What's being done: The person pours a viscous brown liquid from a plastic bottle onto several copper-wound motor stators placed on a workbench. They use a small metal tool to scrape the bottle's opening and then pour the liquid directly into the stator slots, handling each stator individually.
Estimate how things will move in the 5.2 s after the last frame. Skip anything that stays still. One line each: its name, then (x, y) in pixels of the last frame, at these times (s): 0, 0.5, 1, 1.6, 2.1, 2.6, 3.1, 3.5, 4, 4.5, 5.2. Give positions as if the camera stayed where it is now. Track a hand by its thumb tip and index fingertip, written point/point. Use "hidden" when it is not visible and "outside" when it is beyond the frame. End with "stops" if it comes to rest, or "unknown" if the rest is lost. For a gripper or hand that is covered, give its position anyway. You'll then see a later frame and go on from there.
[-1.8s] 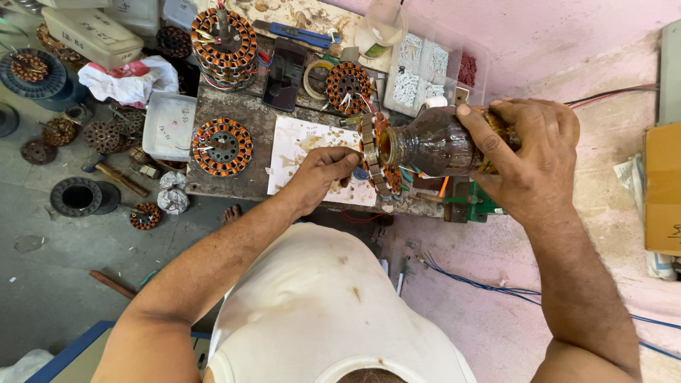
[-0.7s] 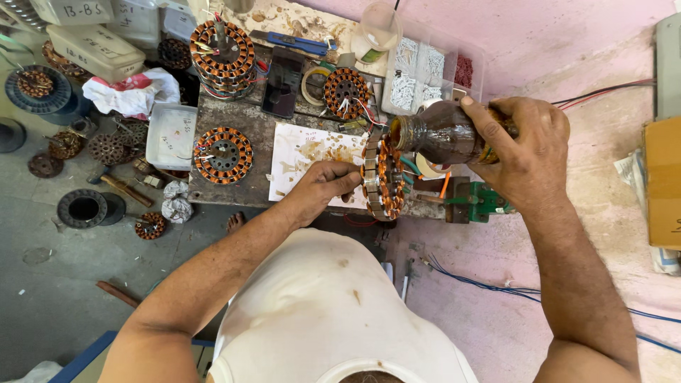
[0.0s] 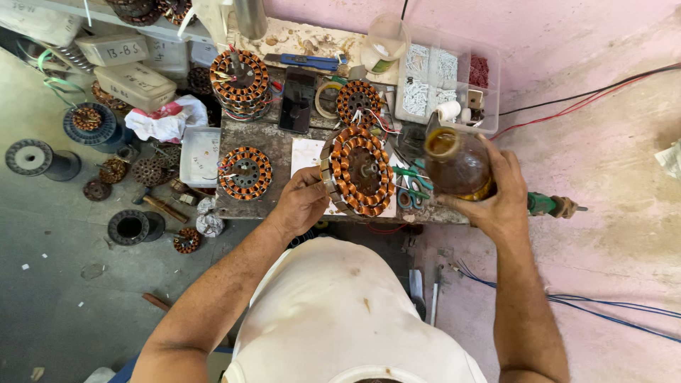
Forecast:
brown plastic varnish bottle: (460, 168) (444, 209) (429, 222) (416, 219) (437, 202) (467, 211) (471, 197) (471, 206) (468, 212) (418, 224) (350, 214)
copper-wound stator with shaft: (359, 172) (324, 174) (307, 169) (311, 160) (322, 64) (316, 31) (321, 47) hidden hidden hidden hidden
copper-wound stator with long leads: (359, 103) (359, 103) (359, 103) (359, 103) (359, 103) (359, 103) (359, 103) (359, 103) (349, 108) (331, 171) (312, 180)
left hand: (331, 185)/(342, 180) (299, 182)/(311, 162) (280, 179)/(298, 157) (275, 164)/(297, 148) (305, 62)/(296, 63) (305, 28)/(302, 26) (315, 41)/(319, 25) (331, 117)/(372, 99) (332, 130)/(366, 92) (338, 200)/(337, 151) (315, 177)/(311, 175)
right hand: (439, 204)/(481, 139) (412, 232)/(457, 198) (393, 241)/(446, 209) (382, 236)/(432, 202) (404, 218)/(454, 187) (434, 222)/(482, 199) (439, 208)/(488, 179) (440, 219)/(488, 185) (437, 228)/(483, 189) (389, 246)/(437, 205) (347, 241)/(366, 197)

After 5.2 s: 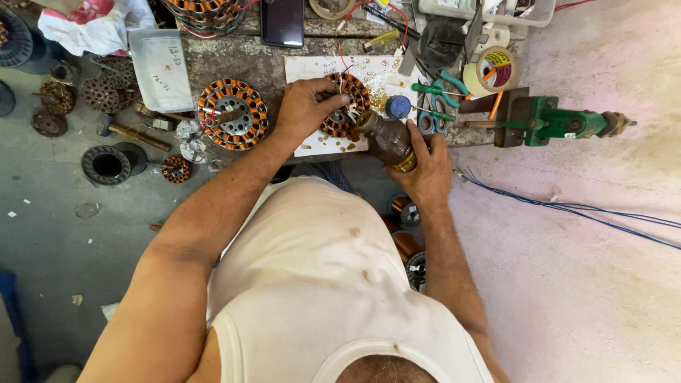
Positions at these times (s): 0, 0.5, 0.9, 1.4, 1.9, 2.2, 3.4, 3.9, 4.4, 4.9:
brown plastic varnish bottle: (390, 143) (384, 134) (385, 134) (388, 134) (390, 143) (387, 137) (394, 126) (396, 113) (393, 77) (374, 30)
copper-wound stator with long leads: (343, 104) (333, 107) (330, 108) (329, 109) (327, 110) (327, 111) (288, 108) stops
left hand: (346, 99)/(338, 96) (347, 106)/(344, 101) (348, 108)/(345, 103) (348, 111)/(344, 104) (348, 108)/(344, 102) (346, 106)/(342, 100) (343, 158)/(342, 149) (351, 165)/(351, 157) (362, 147)/(363, 139) (373, 114)/(373, 108)
right hand: (386, 172)/(412, 121) (388, 166)/(403, 113) (389, 164)/(403, 112) (393, 166)/(405, 112) (395, 175)/(407, 123) (394, 168)/(405, 118) (404, 154)/(410, 103) (407, 143)/(408, 88) (415, 103)/(403, 48) (406, 52)/outside

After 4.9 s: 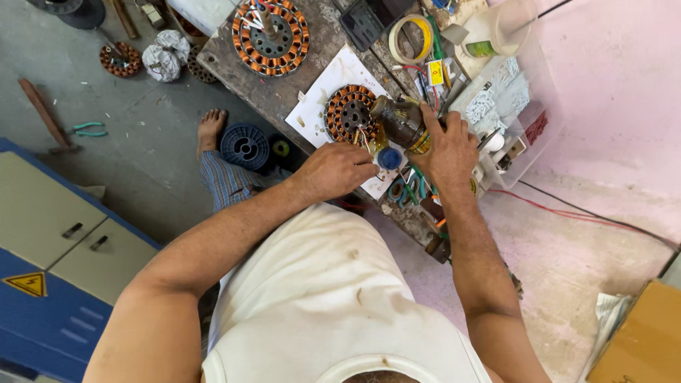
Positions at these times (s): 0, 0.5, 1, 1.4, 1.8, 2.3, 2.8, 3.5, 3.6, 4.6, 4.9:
brown plastic varnish bottle: (404, 123) (408, 109) (406, 106) (400, 108) (397, 114) (418, 112) (363, 166) (333, 166) (333, 165) (327, 169) (326, 164)
copper-wound stator with long leads: (352, 114) (352, 114) (352, 114) (352, 114) (352, 114) (353, 122) (334, 133) (322, 116) (322, 114) (315, 106) (315, 106)
left hand: (365, 176)/(369, 173) (373, 177)/(383, 170) (373, 181)/(375, 177) (376, 182)/(376, 178) (374, 184)/(378, 179) (371, 117)/(368, 109) (352, 103)/(351, 90) (346, 115)/(345, 106) (345, 116)/(345, 107) (341, 118)/(342, 110) (340, 118)/(341, 111)
right hand: (410, 155)/(425, 104) (413, 143)/(427, 86) (415, 137)/(422, 81) (412, 138)/(416, 83) (410, 144)/(409, 87) (406, 149)/(441, 92) (350, 197)/(389, 154) (319, 196)/(360, 162) (318, 195)/(359, 162) (311, 195)/(354, 165) (310, 193)/(351, 160)

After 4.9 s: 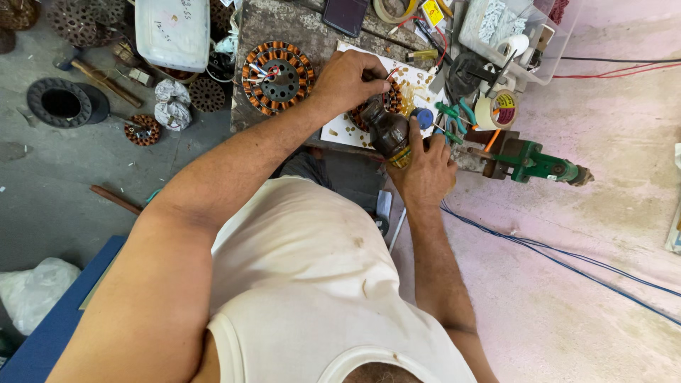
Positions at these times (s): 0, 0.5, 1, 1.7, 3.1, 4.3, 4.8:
brown plastic varnish bottle: (389, 134) (399, 147) (403, 146) (400, 146) (414, 150) (453, 133) (537, 124)
copper-wound stator with long leads: (375, 104) (376, 105) (372, 105) (373, 104) (374, 101) (384, 101) (433, 88)
left hand: (385, 86)/(383, 78) (388, 88)/(385, 80) (386, 87)/(383, 80) (386, 88)/(381, 81) (375, 95)/(369, 90) (388, 139)/(387, 69) (453, 154)/(417, 21)
right hand: (387, 167)/(413, 119) (395, 175)/(423, 133) (400, 177)/(428, 132) (401, 175)/(423, 131) (413, 177)/(436, 133) (452, 162)/(475, 110) (525, 159)/(574, 83)

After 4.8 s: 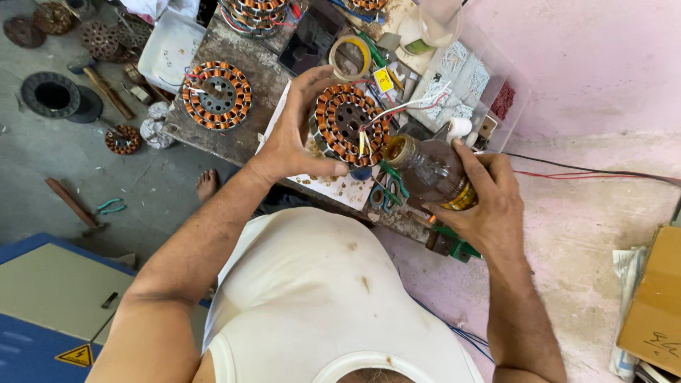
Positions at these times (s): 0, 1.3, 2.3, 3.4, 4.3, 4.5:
brown plastic varnish bottle: (434, 173) (435, 149) (450, 143) (467, 126) (477, 109) (478, 107)
copper-wound stator with long leads: (349, 127) (334, 70) (341, 76) (346, 91) (353, 108) (355, 111)
left hand: (343, 169)/(327, 68) (320, 133)/(323, 7) (318, 138)/(329, 7) (313, 145)/(348, 16) (319, 160)/(365, 32) (323, 164)/(366, 32)
right hand: (430, 207)/(456, 141) (442, 184)/(459, 114) (449, 178)/(482, 109) (462, 162)/(496, 92) (473, 143)/(507, 73) (476, 141)/(506, 69)

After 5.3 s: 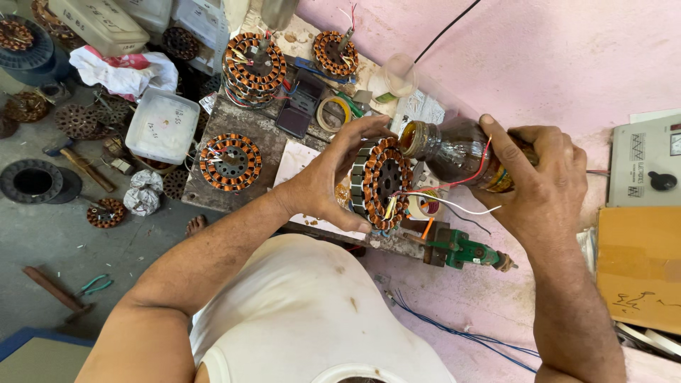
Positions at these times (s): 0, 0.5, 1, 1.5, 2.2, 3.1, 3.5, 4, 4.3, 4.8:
brown plastic varnish bottle: (466, 154) (464, 152) (453, 152) (448, 164) (448, 180) (449, 185) (449, 192) (456, 191) stops
copper-wound stator with long leads: (381, 182) (385, 181) (384, 179) (383, 176) (380, 163) (374, 149) (376, 141) (373, 138) stops
left hand: (365, 231)/(380, 117) (368, 229)/(381, 119) (370, 225)/(379, 115) (370, 222)/(380, 114) (372, 215)/(376, 109) (371, 201)/(366, 95) (374, 194)/(363, 91) (371, 190)/(358, 87) stops
right hand: (473, 182)/(485, 124) (476, 183)/(485, 122) (468, 181)/(473, 124) (464, 186)/(465, 137) (462, 210)/(464, 154) (457, 206)/(468, 158) (464, 223)/(467, 165) (468, 222)/(474, 164) (467, 218)/(479, 165) (468, 217)/(481, 170)

